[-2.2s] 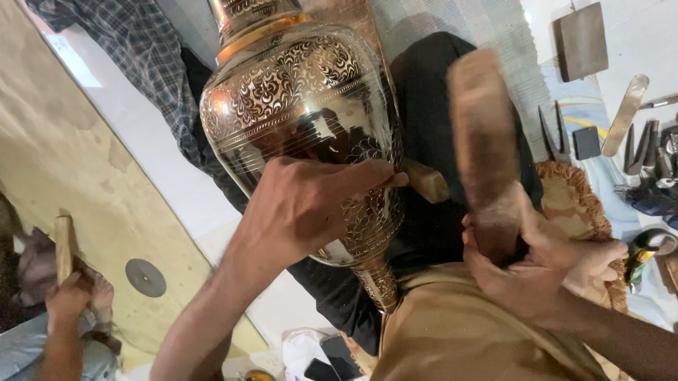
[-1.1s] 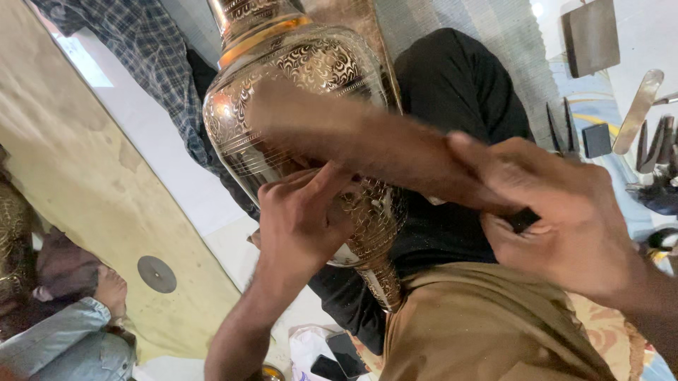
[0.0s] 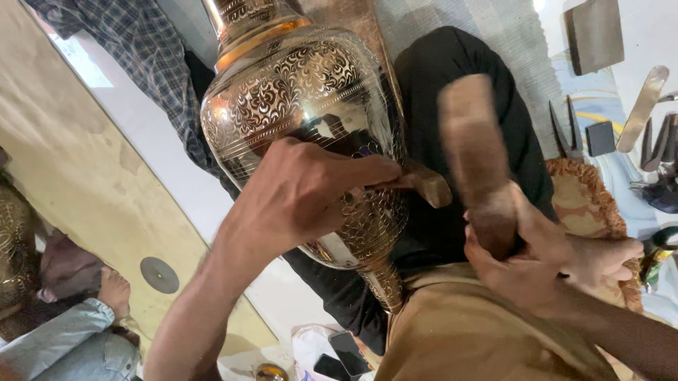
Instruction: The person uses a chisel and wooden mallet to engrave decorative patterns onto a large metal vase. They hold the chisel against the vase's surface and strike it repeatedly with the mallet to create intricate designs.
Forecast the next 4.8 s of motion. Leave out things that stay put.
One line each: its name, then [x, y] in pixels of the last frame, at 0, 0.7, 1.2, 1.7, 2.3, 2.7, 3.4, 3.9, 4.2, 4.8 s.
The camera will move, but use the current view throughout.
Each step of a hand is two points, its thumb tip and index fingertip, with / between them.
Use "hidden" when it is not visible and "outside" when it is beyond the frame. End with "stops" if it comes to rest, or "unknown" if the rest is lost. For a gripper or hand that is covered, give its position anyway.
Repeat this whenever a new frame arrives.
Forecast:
dark wooden mallet stick: [479, 164] [351, 128] [264, 134] [273, 188] [337, 135] [451, 148] [442, 162] [323, 131] [339, 146] [219, 174]
small metal engraving chisel: [383, 185] [341, 182] hidden hidden hidden [377, 165] [363, 171] hidden hidden hidden
left hand: [329, 183]/[390, 172] [309, 204]/[331, 176] [301, 189]/[292, 182] [320, 197]/[321, 218] [310, 186]/[333, 162] [325, 172]/[383, 145] [317, 186]/[366, 150] [306, 197]/[316, 162] [309, 189]/[320, 167] [306, 197]/[300, 184]
right hand: [531, 234]/[533, 238] [485, 183]/[428, 114] [480, 187]/[422, 118] [410, 188]/[313, 159] [487, 172]/[426, 104] [492, 226]/[503, 163] [500, 211]/[523, 140] [494, 172]/[416, 109] [490, 168]/[375, 112] [431, 165]/[276, 137]

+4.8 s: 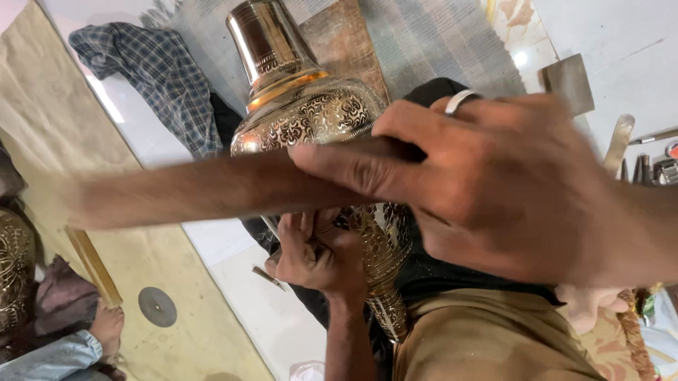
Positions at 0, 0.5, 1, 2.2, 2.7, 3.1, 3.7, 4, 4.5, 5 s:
dark wooden mallet stick: [249, 185] [385, 149] [494, 186] [322, 152] [277, 173] [384, 133] [504, 173] [454, 165] [337, 129] [309, 175]
small metal engraving chisel: hidden [349, 186] [386, 186] [328, 186] [331, 193] [345, 176] [384, 176] [368, 174] [326, 179] hidden
left hand: [313, 215]/[308, 202] [327, 205]/[347, 173] [352, 184]/[397, 172] [328, 202]/[310, 184] [328, 201]/[322, 185] [331, 200]/[340, 166] [347, 178]/[393, 164] [345, 182]/[381, 159] [324, 204]/[322, 171] [322, 202]/[312, 190]
right hand: [427, 184]/[300, 156] [485, 201]/[437, 131] [487, 238]/[504, 201] [455, 165]/[352, 111] [438, 157]/[317, 145] [493, 167]/[431, 93] [499, 230]/[527, 175] [507, 217]/[519, 150] [471, 153]/[382, 84] [469, 152]/[350, 136]

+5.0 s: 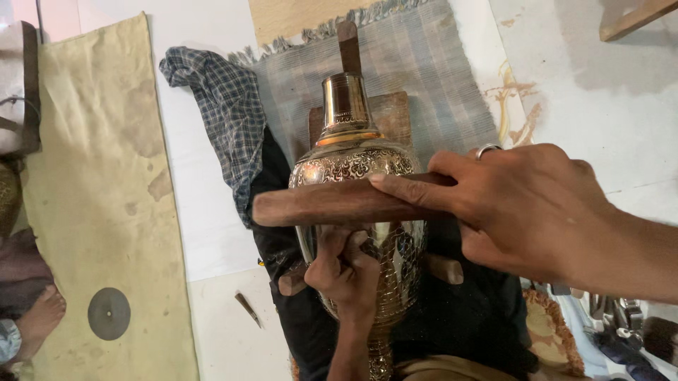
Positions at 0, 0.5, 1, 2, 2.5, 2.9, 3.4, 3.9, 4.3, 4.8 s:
dark wooden mallet stick: [355, 201] [322, 208] [376, 189] [476, 243] [504, 210] [406, 170] [337, 211] [297, 205] [315, 207] [432, 186]
small metal engraving chisel: hidden hidden hidden [402, 223] [399, 220] [361, 209] hidden hidden hidden [372, 207]
left hand: [347, 231]/[346, 217] [346, 237]/[334, 212] [350, 221]/[358, 215] [375, 214]/[415, 212] [363, 220]/[403, 211] [347, 222]/[360, 196] [347, 228]/[332, 210] [337, 236]/[317, 220] [339, 228]/[335, 213] [351, 225]/[371, 194]
right hand: [485, 215]/[398, 180] [443, 217]/[346, 188] [494, 204]/[417, 162] [491, 305]/[508, 253] [498, 281]/[513, 224] [507, 218]/[448, 156] [463, 212]/[358, 171] [437, 216]/[331, 177] [445, 207]/[339, 176] [486, 244]/[463, 182]

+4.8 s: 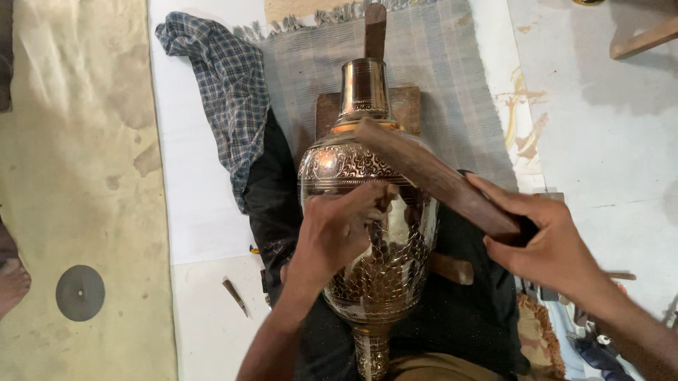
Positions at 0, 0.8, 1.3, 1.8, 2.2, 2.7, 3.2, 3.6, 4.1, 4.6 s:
dark wooden mallet stick: [443, 182] [444, 157] [338, 188] [319, 186] [335, 187] [459, 172] [567, 218] [420, 158] [467, 127] [533, 233]
small metal engraving chisel: [386, 197] [387, 198] [353, 216] [341, 213] [348, 213] [377, 187] [414, 205] [375, 192] [345, 190] [417, 204]
left hand: [361, 214]/[388, 184] [360, 211]/[385, 190] [355, 219]/[351, 200] [342, 218]/[335, 199] [351, 215]/[346, 198] [359, 207]/[379, 178] [388, 206]/[425, 193] [357, 215]/[371, 178] [359, 203]/[353, 181] [397, 210]/[433, 191]
right hand: [491, 243]/[475, 180] [502, 229]/[477, 158] [471, 198]/[369, 154] [456, 193]/[357, 152] [450, 184]/[350, 149] [490, 246]/[483, 178] [517, 286]/[539, 240] [502, 216]/[463, 143] [469, 233]/[471, 166] [494, 303]/[516, 260]

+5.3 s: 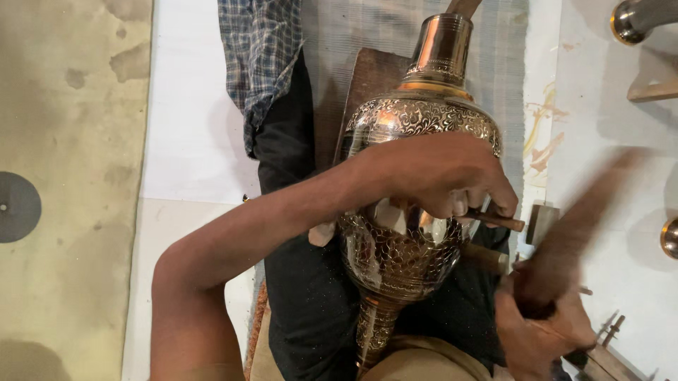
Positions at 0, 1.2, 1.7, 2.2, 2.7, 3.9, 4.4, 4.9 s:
dark wooden mallet stick: [577, 233] [561, 233] [442, 156] [484, 191] [549, 225] [542, 274] [522, 180] [440, 158]
small metal engraving chisel: [492, 219] [456, 207] [413, 187] [437, 175] [457, 193] [466, 230] [431, 191] [388, 184]
left hand: [465, 203]/[504, 215] [422, 200]/[469, 198] [401, 191]/[416, 176] [429, 187]/[446, 166] [423, 192]/[463, 180] [437, 219]/[473, 221] [400, 198]/[432, 189] [381, 190]/[397, 181]
right hand: [506, 272]/[535, 260] [518, 296]/[541, 261] [547, 206]/[493, 137] [468, 268]/[495, 210] [513, 286]/[541, 243] [502, 312]/[533, 283] [533, 256]/[541, 191] [556, 207]/[484, 144]

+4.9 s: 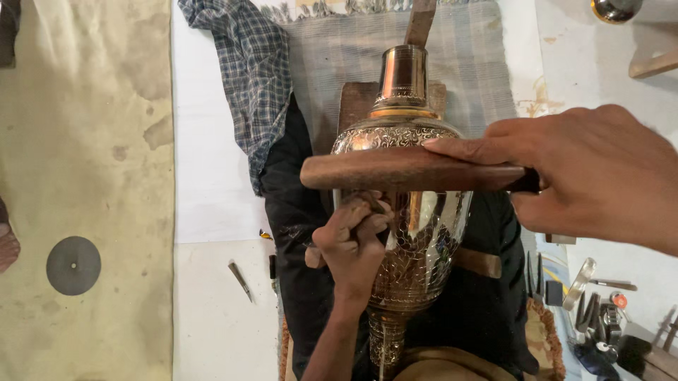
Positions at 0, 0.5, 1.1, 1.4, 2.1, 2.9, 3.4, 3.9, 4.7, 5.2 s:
dark wooden mallet stick: [415, 171] [494, 165] [528, 224] [513, 261] [475, 201] [412, 179] [441, 190] [577, 232] [439, 193] [386, 183]
small metal engraving chisel: [371, 203] [412, 200] [435, 219] [446, 238] [409, 211] [396, 207] [404, 212] [436, 231] [392, 220] [380, 212]
left hand: [366, 210]/[378, 199] [389, 210]/[411, 186] [397, 222]/[440, 208] [413, 226]/[454, 231] [394, 219]/[420, 195] [380, 212]/[392, 192] [387, 224]/[409, 195] [395, 229]/[443, 223] [376, 232]/[393, 200] [370, 221]/[382, 210]
right hand: [538, 200]/[455, 150] [503, 244]/[515, 181] [515, 286]/[544, 242] [504, 309]/[528, 281] [538, 257]/[530, 182] [486, 232]/[442, 164] [520, 236]/[506, 168] [520, 278]/[540, 237] [523, 240]/[480, 165] [497, 213]/[424, 158]

